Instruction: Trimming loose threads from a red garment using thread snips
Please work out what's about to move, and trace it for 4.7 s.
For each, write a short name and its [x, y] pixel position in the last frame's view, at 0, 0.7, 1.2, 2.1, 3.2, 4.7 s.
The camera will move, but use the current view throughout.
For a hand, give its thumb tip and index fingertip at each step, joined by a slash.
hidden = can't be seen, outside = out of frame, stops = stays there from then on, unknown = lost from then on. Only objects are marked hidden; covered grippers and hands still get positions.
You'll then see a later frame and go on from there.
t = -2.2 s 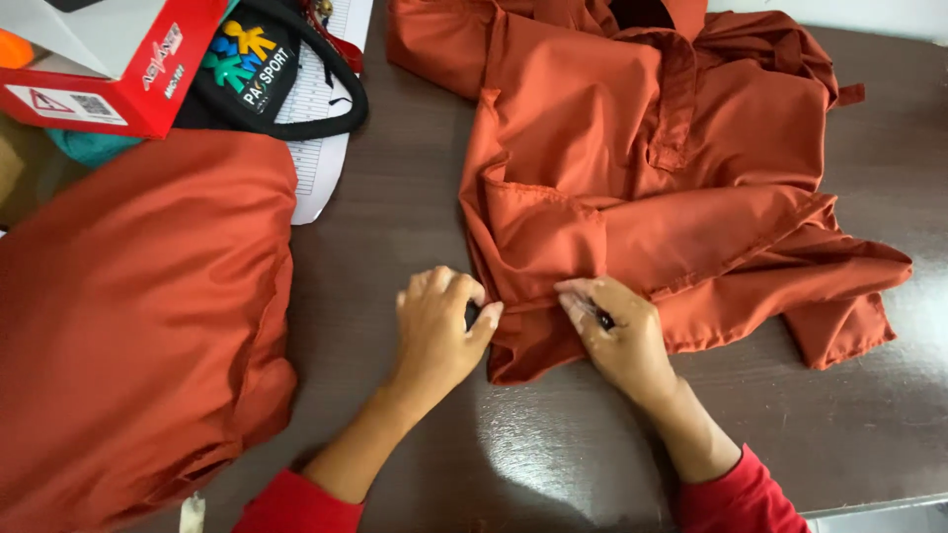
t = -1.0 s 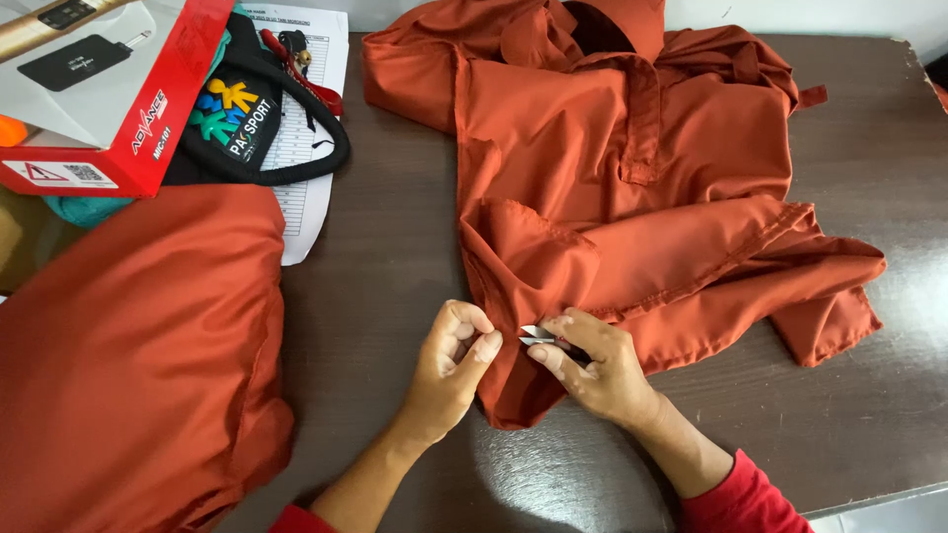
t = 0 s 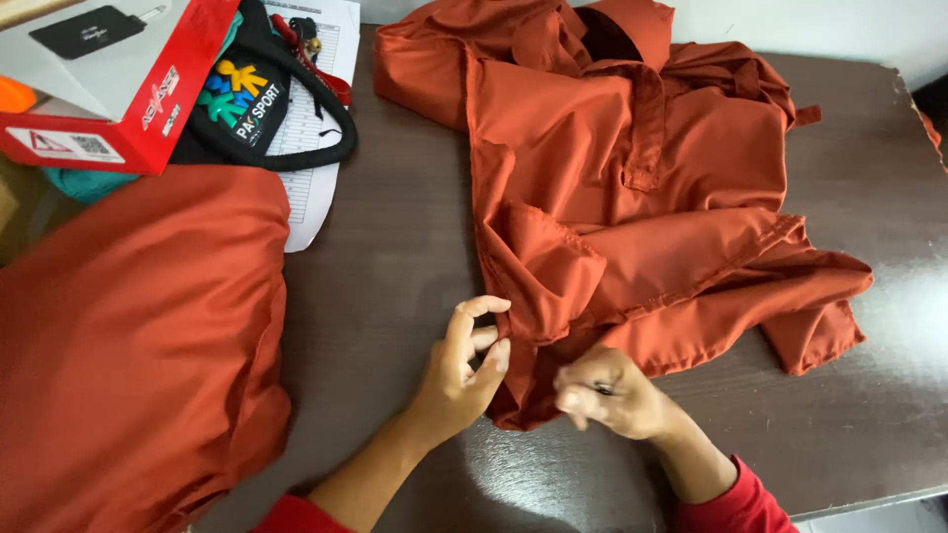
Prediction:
black-handled thread snips: [601, 389] [603, 414] [582, 355] [602, 335] [544, 243] [528, 253]
left hand: [503, 347]/[509, 314] [497, 338]/[493, 312] [507, 347]/[506, 327] [475, 318]/[473, 305] [493, 237]/[487, 219] [488, 227]/[478, 208]
right hand: [558, 397]/[566, 414] [559, 433]/[558, 437] [541, 358]/[530, 356] [565, 324]/[561, 306] [519, 235]/[514, 238] [509, 257]/[519, 248]

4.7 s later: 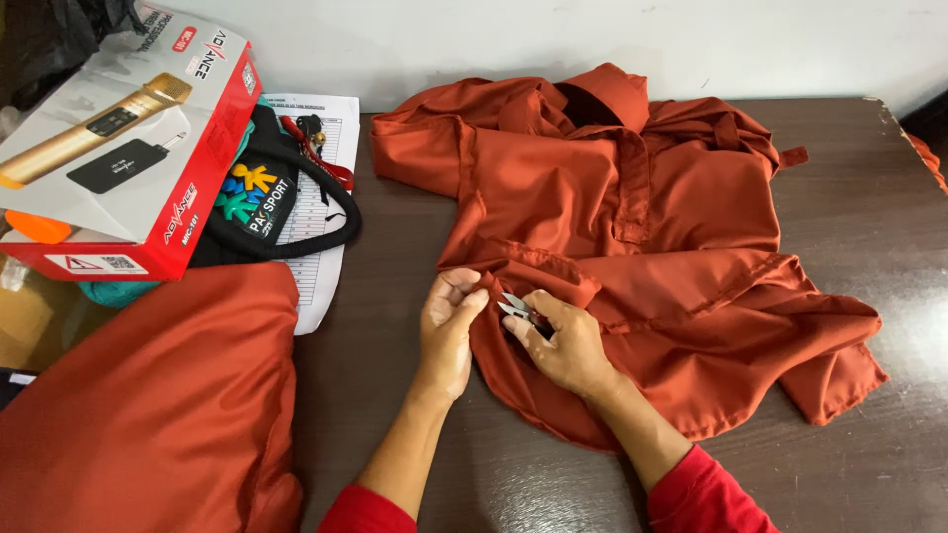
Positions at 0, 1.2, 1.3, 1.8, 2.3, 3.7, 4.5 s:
rust-red collared shirt: [622, 259] [627, 255] [624, 255] [588, 277] [606, 156] [531, 278] [533, 282]
black-handled thread snips: [526, 314] [537, 346] [577, 295] [765, 229] outside [663, 304] [655, 306]
left hand: [485, 292]/[474, 275] [453, 291]/[448, 274] [438, 288]/[437, 272] [438, 225]/[400, 209] outside [552, 375]/[569, 371] [562, 388]/[554, 395]
right hand: [508, 320]/[517, 309] [510, 332]/[507, 327] [551, 289]/[551, 282] [739, 219]/[744, 238] outside [644, 290]/[619, 285] [634, 291]/[610, 288]

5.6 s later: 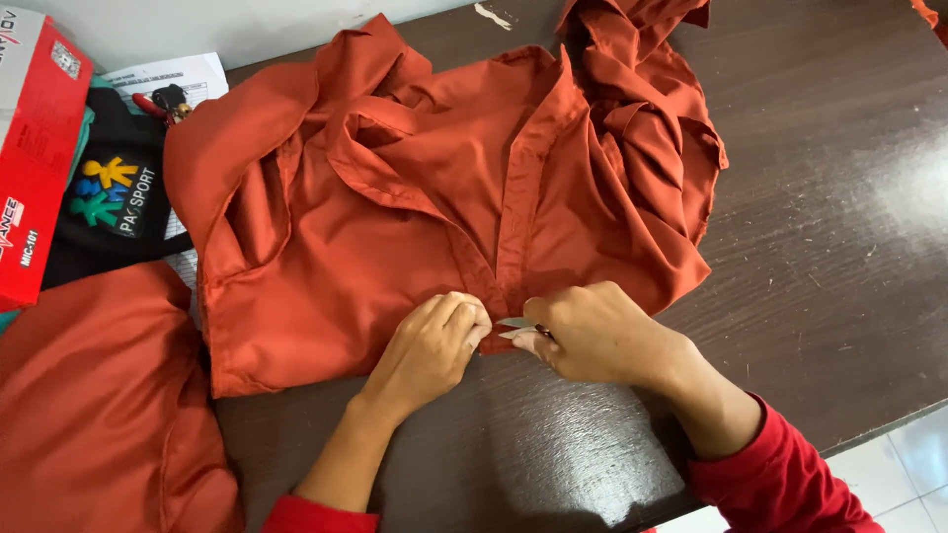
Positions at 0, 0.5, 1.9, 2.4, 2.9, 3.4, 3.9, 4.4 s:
rust-red collared shirt: [437, 222] [434, 222] [438, 220] [444, 244] [470, 244] [466, 269] [462, 279] [438, 302]
black-handled thread snips: [527, 329] [508, 330] [640, 187] [546, 257] [533, 263] [515, 325] [626, 213] [499, 321]
left hand: [489, 326]/[481, 330] [486, 325]/[478, 330] [506, 360]/[513, 314] [531, 408]/[538, 383] [398, 183]/[404, 148] [448, 334]/[448, 316] [463, 349]/[467, 341] [436, 338]/[443, 336]
right hand: [529, 344]/[544, 332] [517, 342]/[536, 336] [621, 192]/[632, 204] [540, 264]/[542, 250] [527, 277]/[539, 265] [503, 325]/[489, 295] [585, 215]/[607, 174] [469, 355]/[469, 326]

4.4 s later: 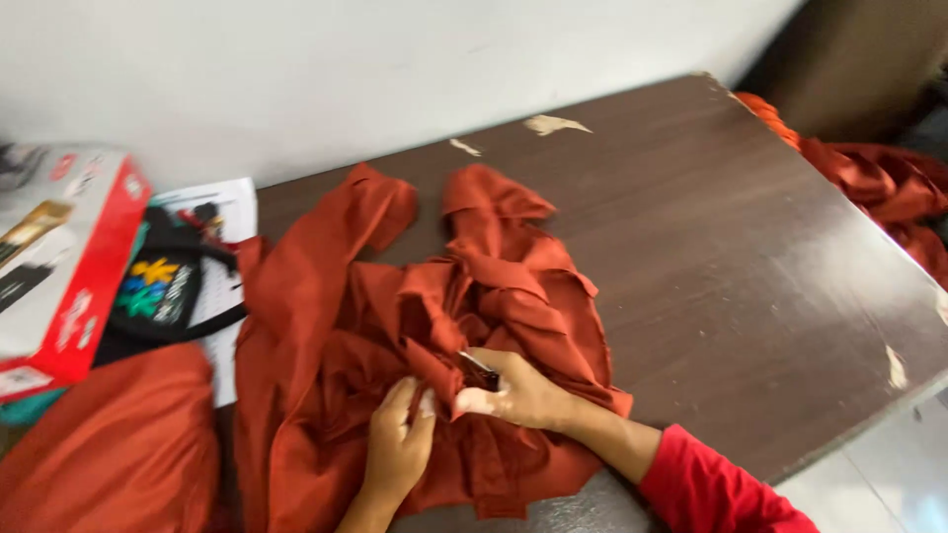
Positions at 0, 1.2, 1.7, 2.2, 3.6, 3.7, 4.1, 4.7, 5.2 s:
rust-red collared shirt: [430, 355] [637, 315] [892, 133] hidden hidden hidden hidden hidden hidden
rust-red collared shirt: [111, 447] [111, 447] [111, 447] [111, 447] [463, 280] [477, 273] [520, 229] [420, 428] [341, 325]
black-handled thread snips: [480, 372] [687, 306] [678, 275] [744, 324] hidden hidden [519, 291] [459, 515] [618, 299]
right hand: [457, 400]/[456, 380] [764, 340]/[710, 289] [679, 294]/[697, 264] [755, 344]/[749, 315] unknown

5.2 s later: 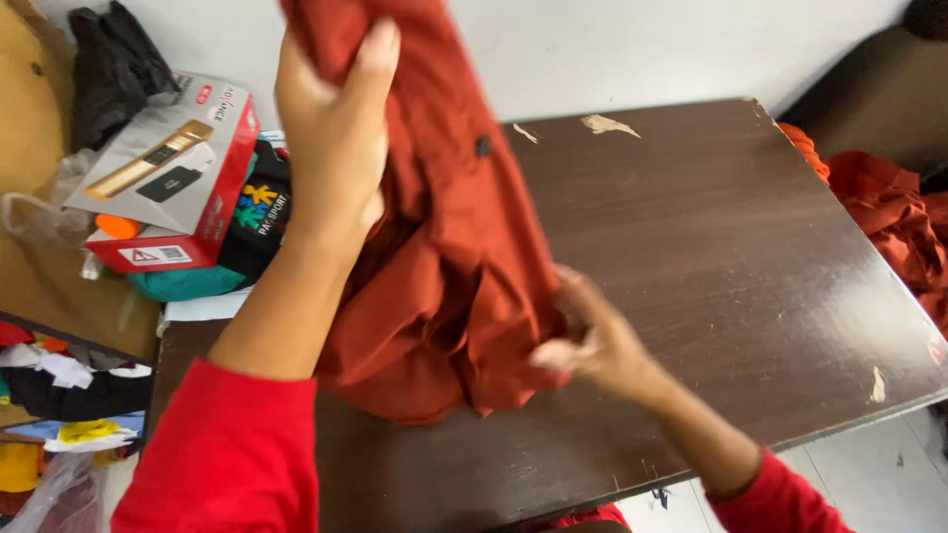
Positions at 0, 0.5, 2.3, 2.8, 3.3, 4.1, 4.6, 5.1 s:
rust-red collared shirt: [430, 252] [414, 186] hidden hidden [493, 153] [543, 209] [534, 210] [526, 203]
black-handled thread snips: [643, 270] [798, 124] hidden hidden hidden [695, 322] [720, 299] [701, 291]
left hand: [383, 28]/outside outside unknown
right hand: [534, 340]/[535, 292] [752, 126]/[746, 129] unknown

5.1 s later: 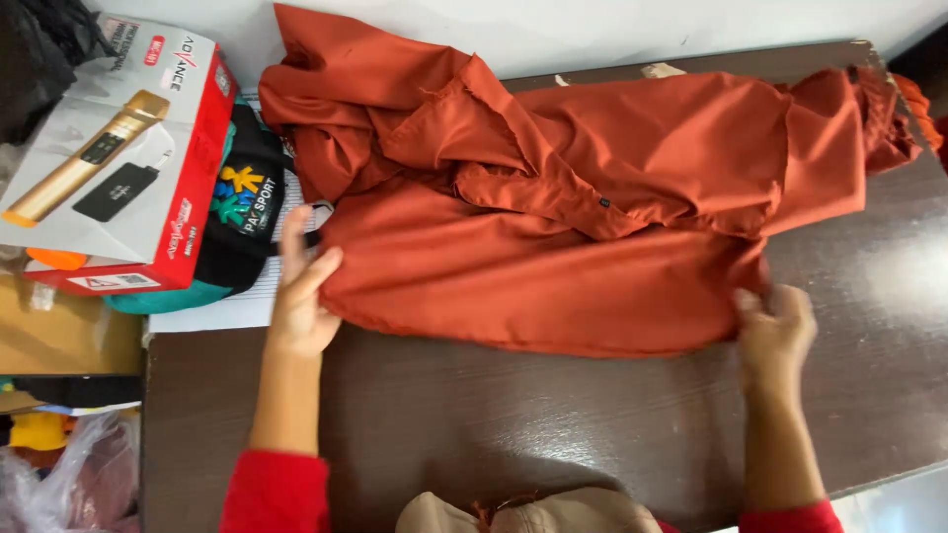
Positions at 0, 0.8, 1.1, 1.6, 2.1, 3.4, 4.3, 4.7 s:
rust-red collared shirt: [570, 200] [589, 196] [614, 181] [622, 182] [615, 182] [602, 161] stops
black-handled thread snips: [770, 296] [752, 248] [810, 236] [576, 363] [588, 328] [522, 290] [526, 334] [528, 335]
left hand: [335, 257]/[310, 217] [448, 257]/[454, 236] [474, 214]/[479, 190] [472, 288]/[480, 280] [475, 284]/[467, 296] [483, 268]/[466, 251] [480, 307]/[479, 293] [480, 307]/[480, 294]
right hand: [749, 295]/[760, 308] [746, 251]/[758, 233] [797, 243]/[800, 241] [570, 361]/[563, 339] [580, 328]/[578, 301] [496, 282]/[494, 275] [512, 307]/[499, 333] [512, 309]/[502, 332]

